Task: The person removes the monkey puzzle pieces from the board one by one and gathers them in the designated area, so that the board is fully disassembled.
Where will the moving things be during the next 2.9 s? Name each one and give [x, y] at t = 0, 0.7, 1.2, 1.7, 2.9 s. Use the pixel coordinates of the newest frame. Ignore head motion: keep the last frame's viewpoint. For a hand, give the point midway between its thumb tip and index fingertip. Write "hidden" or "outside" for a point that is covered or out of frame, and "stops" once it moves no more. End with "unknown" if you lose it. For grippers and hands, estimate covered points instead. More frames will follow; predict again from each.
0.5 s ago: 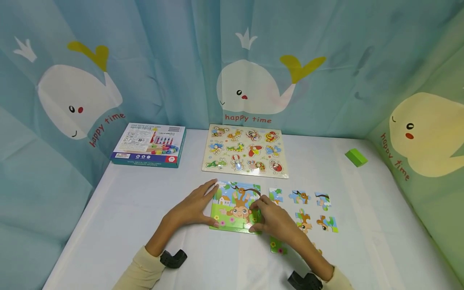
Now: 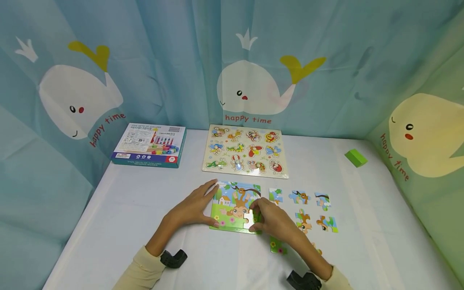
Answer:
green monkey jigsaw piece: [251, 219] [252, 220] [274, 214] [323, 232] [335, 253]
right hand: [258, 220] [261, 214] [284, 209] [334, 226] [348, 248]

